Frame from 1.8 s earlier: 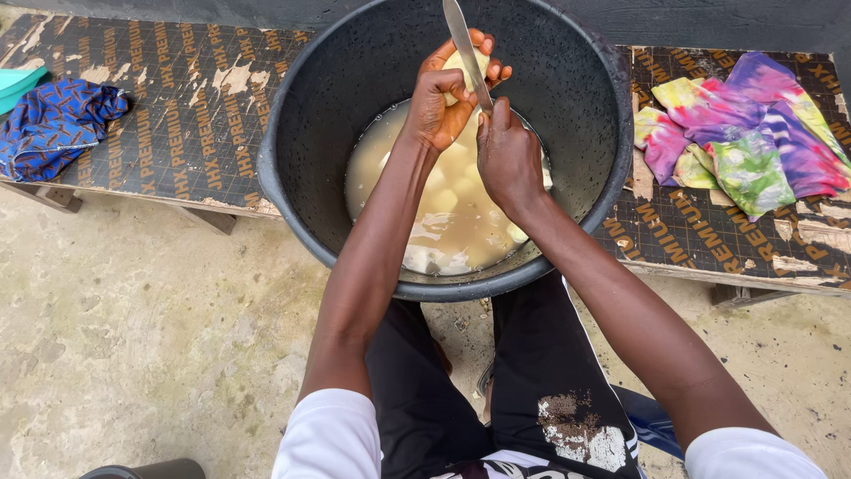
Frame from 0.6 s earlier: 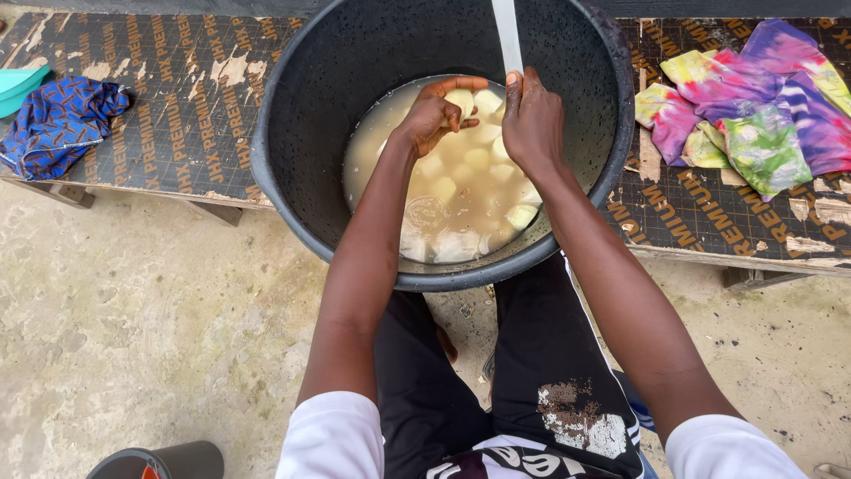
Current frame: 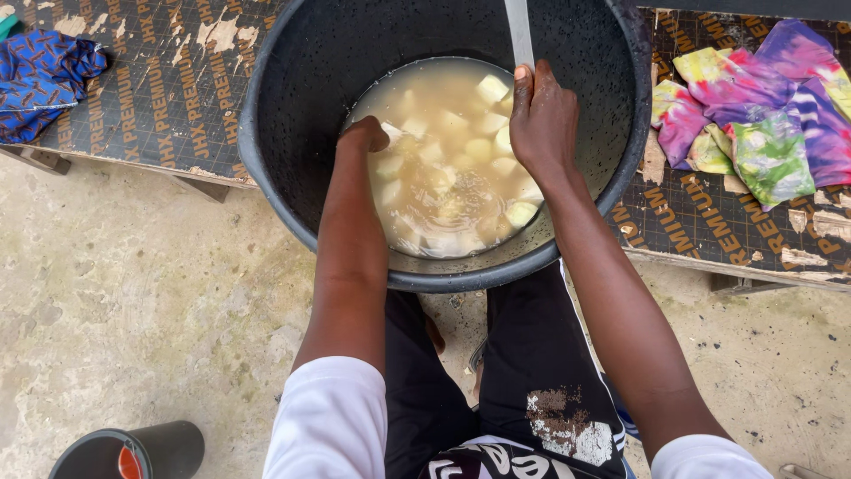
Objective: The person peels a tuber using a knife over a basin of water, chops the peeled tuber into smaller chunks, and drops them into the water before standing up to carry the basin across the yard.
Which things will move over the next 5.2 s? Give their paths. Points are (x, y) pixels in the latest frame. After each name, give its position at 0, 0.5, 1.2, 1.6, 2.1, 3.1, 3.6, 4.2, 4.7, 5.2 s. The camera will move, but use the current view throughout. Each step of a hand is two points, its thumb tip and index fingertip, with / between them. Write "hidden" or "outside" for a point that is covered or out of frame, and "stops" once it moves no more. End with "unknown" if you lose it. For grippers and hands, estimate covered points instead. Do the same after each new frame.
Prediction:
knife with wooden handle: (523, 45) (472, 48) (464, 115) (491, 144) (471, 150) stops
whole oval peeled tuber: hidden hidden hidden (440, 246) (480, 234) (492, 237) stops
left hand: (375, 137)/(369, 130) (407, 120)/(380, 120) (487, 185)/(474, 156) (461, 239)/(459, 203) (501, 228)/(507, 198) (492, 253)/(519, 221) (487, 257)/(513, 226) (484, 253)/(509, 223) stops
right hand: (519, 70)/(522, 92) (486, 84)/(502, 90) (487, 121)/(491, 132) (508, 149)/(510, 154) (495, 160)/(493, 161) (484, 158)/(483, 162) (491, 158)/(488, 163) (490, 156)/(489, 162) (488, 159)/(486, 163) (484, 161)/(482, 159)

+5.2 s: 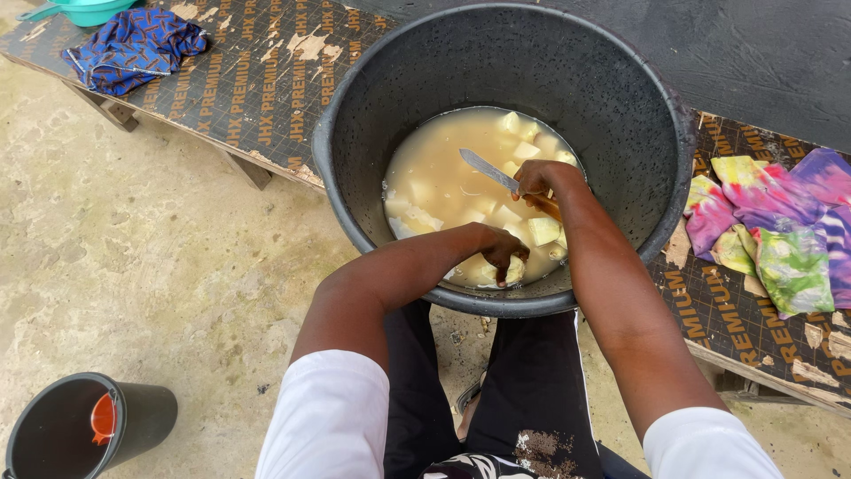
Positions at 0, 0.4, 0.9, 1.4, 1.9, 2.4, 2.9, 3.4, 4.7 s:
whole oval peeled tuber: (504, 270) (505, 272) (505, 282) (505, 279) (504, 271) (504, 271) (506, 280) (509, 277) (475, 212)
left hand: (497, 287)/(523, 260) (498, 289)/(524, 260) (500, 299)/(525, 273) (498, 296)/(524, 269) (492, 281)/(523, 267) (490, 279)/(524, 265) (491, 286)/(525, 272) (496, 287)/(523, 274) (488, 225)/(482, 201)

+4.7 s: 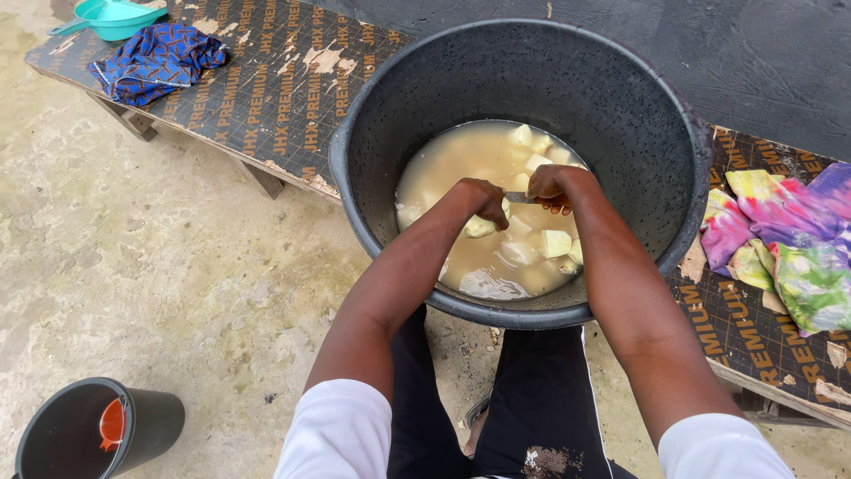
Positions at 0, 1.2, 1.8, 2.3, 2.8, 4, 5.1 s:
knife with wooden handle: (524, 198) (526, 199) (522, 183) (509, 84) (471, 113) (487, 119) (481, 129)
whole oval peeled tuber: (485, 218) (500, 138) (479, 127) (467, 121) (454, 120) (473, 129) (462, 120)
left hand: (499, 231)/(493, 207) (501, 107)/(518, 126) (456, 85)/(494, 112) (455, 85)/(472, 88) (440, 91)/(453, 91) (453, 115)/(468, 110) (434, 90)/(448, 85)
right hand: (532, 196)/(532, 201) (526, 194)/(538, 203) (531, 188)/(535, 184) (518, 121)/(528, 96) (489, 152)/(501, 141) (496, 160)/(510, 158) (491, 167)/(505, 169)

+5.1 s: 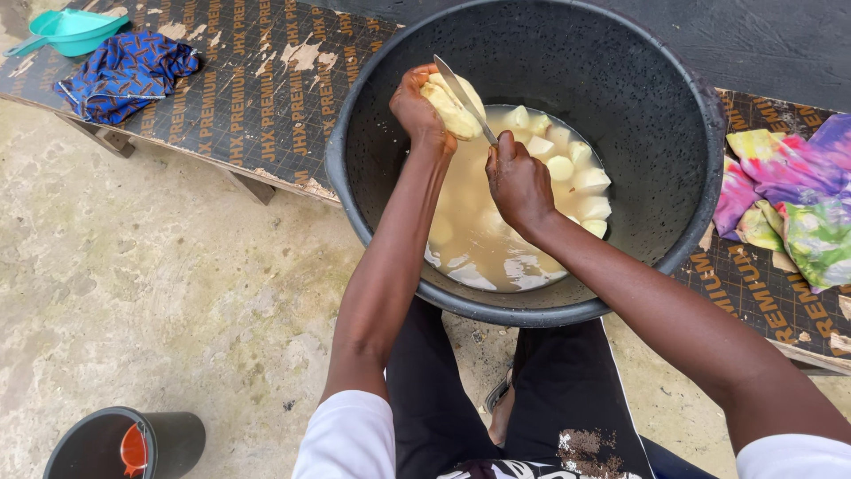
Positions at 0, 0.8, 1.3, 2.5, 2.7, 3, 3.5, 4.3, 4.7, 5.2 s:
knife with wooden handle: (476, 114) (485, 124) (504, 57) (488, 81) (487, 85) (499, 72) (498, 65) (465, 64) (471, 71) (483, 64)
whole oval peeled tuber: (453, 105) (479, 119) (489, 86) (465, 99) (466, 101) (479, 86) (483, 82) (451, 83) (455, 84) (474, 78)
left hand: (421, 76)/(435, 70) (456, 105)/(474, 88) (455, 63)/(485, 76) (476, 89)/(476, 76) (476, 88)/(481, 76) (480, 67)/(492, 49) (469, 57)/(494, 32) (409, 74)/(451, 61) (426, 64)/(457, 58) (445, 70)/(497, 83)
right hand: (490, 153)/(504, 153) (502, 145)/(517, 144) (512, 111)/(526, 107) (493, 138)/(498, 136) (488, 138)/(497, 136) (487, 132)/(502, 127) (490, 126)/(498, 127) (481, 120)/(492, 113) (477, 125)/(491, 125) (501, 118)/(521, 112)

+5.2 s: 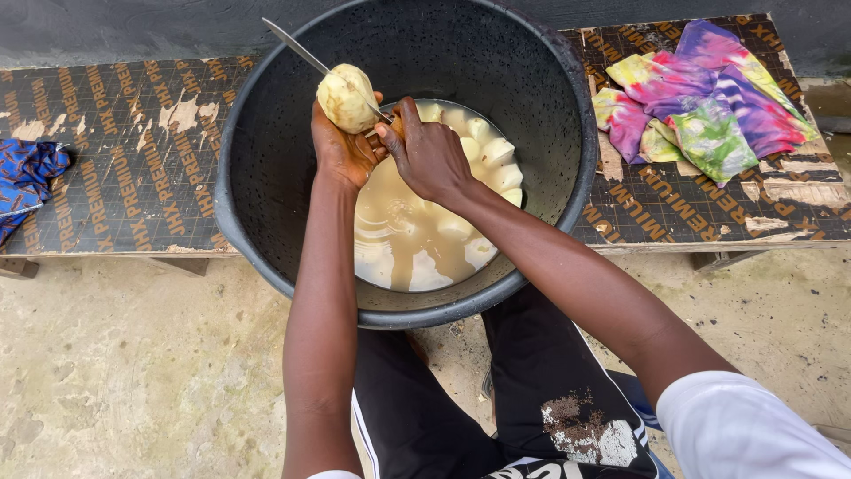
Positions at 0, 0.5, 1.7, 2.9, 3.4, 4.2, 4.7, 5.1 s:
knife with wooden handle: (343, 85) (357, 82) (360, 83) (336, 115) (335, 116) (340, 95) (363, 99) (372, 105)
whole oval peeled tuber: (347, 98) (362, 94) (356, 95) (330, 118) (340, 125) (345, 108) (368, 108) (378, 116)
left hand: (315, 99)/(370, 96) (306, 86)/(371, 84) (379, 92)/(334, 56) (245, 102)/(311, 95) (308, 106)/(329, 99) (296, 82)/(339, 73) (367, 95)/(363, 79) (379, 104)/(380, 96)
right hand: (379, 129)/(399, 117) (387, 118)/(409, 106) (397, 118)/(411, 119) (374, 150)/(391, 139) (368, 156)/(389, 149) (381, 126)/(399, 121) (397, 123)/(409, 112) (402, 121)/(413, 117)

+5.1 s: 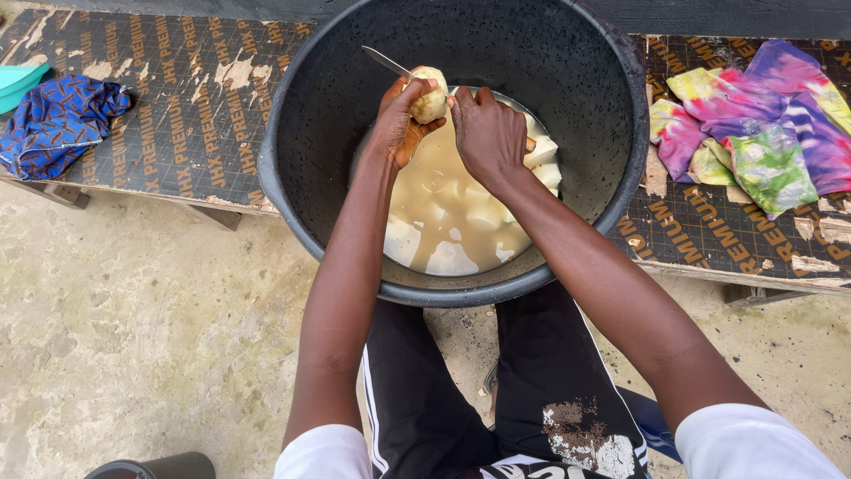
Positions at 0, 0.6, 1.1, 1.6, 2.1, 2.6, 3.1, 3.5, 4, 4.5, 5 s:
knife with wooden handle: (423, 82) (416, 64) (417, 62) (431, 52) (442, 55) (417, 77) (396, 85) (392, 78) (391, 81) (387, 84) (379, 88)
whole oval peeled tuber: (427, 94) (414, 90) (411, 84) (418, 73) (420, 80) (383, 89) (373, 94) (374, 92) (368, 92) (367, 94) (376, 99)
left hand: (430, 82)/(431, 74) (428, 98)/(425, 55) (414, 75)/(412, 46) (403, 59)/(406, 30) (436, 67)/(422, 33) (346, 72)/(372, 61) (341, 68)/(353, 68) (345, 74)/(358, 66) (335, 68)/(350, 65) (333, 69)/(348, 64) (341, 79)/(356, 73)
right hand: (451, 102)/(462, 100) (442, 94)/(454, 111) (427, 116)/(440, 113) (435, 103)/(445, 110) (445, 97)/(449, 112) (421, 113)/(435, 113) (419, 136)/(431, 124) (416, 135)/(431, 123) (414, 141)/(429, 129) (406, 140)/(422, 123) (406, 142)/(421, 134)

